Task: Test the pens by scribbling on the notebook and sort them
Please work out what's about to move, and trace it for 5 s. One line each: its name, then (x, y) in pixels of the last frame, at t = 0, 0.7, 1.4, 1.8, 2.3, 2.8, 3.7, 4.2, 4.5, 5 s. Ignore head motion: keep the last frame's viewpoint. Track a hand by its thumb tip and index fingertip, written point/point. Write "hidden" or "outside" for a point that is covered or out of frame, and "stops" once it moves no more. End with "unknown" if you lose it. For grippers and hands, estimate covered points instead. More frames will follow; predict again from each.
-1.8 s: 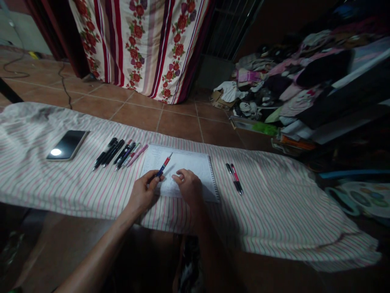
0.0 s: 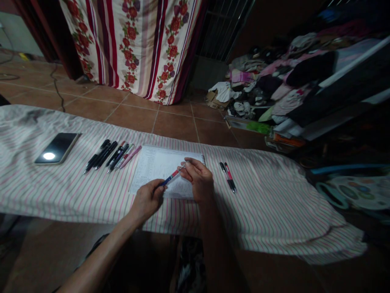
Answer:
blue pen with red grip: (170, 178) (169, 177) (168, 178) (168, 178) (166, 177) (165, 177) (162, 177) (160, 177) (160, 178) (160, 186)
left hand: (163, 187)/(167, 186) (163, 186)/(166, 184) (162, 185)/(166, 183) (162, 185)/(165, 182) (161, 185)/(165, 181) (158, 184)/(162, 179) (153, 182)/(158, 178) (153, 183)/(159, 178) (154, 183)/(158, 178) (152, 193)/(158, 190)
right hand: (186, 162)/(186, 160) (185, 162)/(185, 160) (185, 163)/(184, 160) (183, 164)/(183, 161) (179, 165)/(179, 162) (179, 166)/(179, 163) (174, 174)/(174, 170) (173, 176)/(172, 173) (172, 178)/(171, 174) (174, 186)/(171, 184)

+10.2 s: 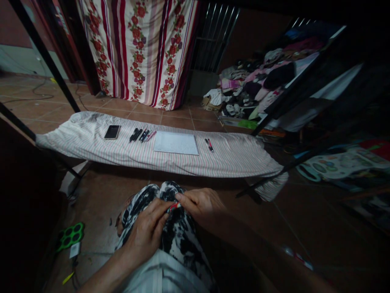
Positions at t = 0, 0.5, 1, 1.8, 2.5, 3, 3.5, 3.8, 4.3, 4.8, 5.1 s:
blue pen with red grip: (170, 208) (167, 208) (169, 208) (166, 208) (168, 208) (167, 212) (166, 205) (170, 205) (178, 202) (175, 185) (178, 179)
left hand: (167, 216)/(178, 205) (167, 211)/(174, 208) (168, 213)/(176, 212) (167, 210)/(174, 212) (167, 211)/(175, 209) (168, 214)/(176, 214) (168, 209)/(173, 213) (172, 206)/(180, 204) (178, 207)/(186, 209) (178, 190)/(181, 195) (179, 180)/(185, 187)
right hand: (179, 196)/(186, 212) (180, 199)/(173, 196) (180, 200)/(178, 201) (177, 198)/(171, 192) (178, 200)/(181, 205) (174, 201)/(171, 201) (176, 196)/(172, 197) (179, 191)/(172, 188) (187, 187)/(182, 185) (184, 171)/(178, 172) (186, 162)/(178, 162)

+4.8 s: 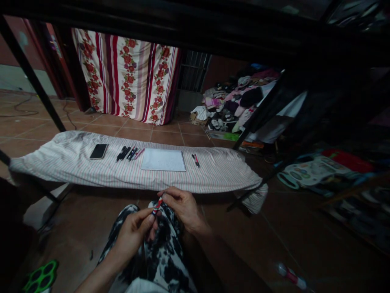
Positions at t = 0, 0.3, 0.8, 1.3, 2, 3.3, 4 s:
blue pen with red grip: (155, 210) (157, 204) (152, 189) (143, 180) (149, 173) (155, 174) (157, 177)
left hand: (158, 215)/(162, 220) (158, 205)/(164, 211) (154, 188)/(159, 197) (143, 177)/(147, 174) (149, 170)/(151, 169) (154, 172)/(154, 170) (156, 176)/(156, 173)
right hand: (163, 195)/(158, 195) (165, 186)/(158, 185) (159, 176)/(155, 179) (161, 177)/(164, 172) (158, 190)/(159, 184) (169, 182)/(166, 178) (171, 186)/(170, 184)

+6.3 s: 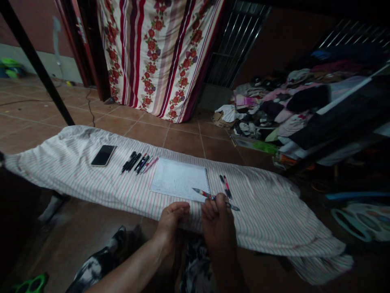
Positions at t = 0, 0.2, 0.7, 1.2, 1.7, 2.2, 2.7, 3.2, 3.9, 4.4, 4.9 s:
blue pen with red grip: (209, 187) (210, 178) (183, 160) (172, 165) (173, 168) (175, 166) (170, 168) (169, 169) (170, 169) (176, 166) (179, 171)
left hand: (187, 209)/(189, 205) (180, 195)/(183, 192) (164, 189)/(168, 185) (162, 186)/(166, 185) (163, 186)/(165, 186) (163, 187)/(165, 184) (163, 188)/(165, 183) (163, 188)/(165, 183) (164, 188)/(166, 183) (162, 186)/(165, 183) (168, 177)/(170, 174)

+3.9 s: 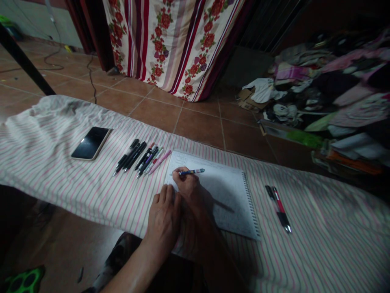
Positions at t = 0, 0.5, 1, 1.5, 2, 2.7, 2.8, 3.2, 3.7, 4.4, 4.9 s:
blue pen with red grip: (188, 173) (201, 174) (218, 201) (214, 224) (194, 207) (221, 222) (228, 227) (240, 235) (263, 235) (303, 217) (290, 211)
left hand: (178, 206)/(181, 195) (175, 205)/(180, 198) (192, 207)/(193, 194) (195, 217)/(195, 212) (168, 201)/(171, 198) (211, 221)/(205, 215) (216, 228)/(208, 221) (227, 258)/(224, 245) (213, 247)/(213, 238) (208, 247)/(210, 239) (206, 245)/(209, 239)
right hand: (175, 171)/(175, 174) (184, 167)/(183, 167) (204, 194)/(195, 187) (203, 219)/(199, 206) (237, 228)/(210, 208) (236, 230)/(228, 218) (235, 236)/(227, 221) (249, 231)/(233, 224) (264, 232)/(249, 230) (301, 218)/(295, 216) (289, 211)/(289, 208)

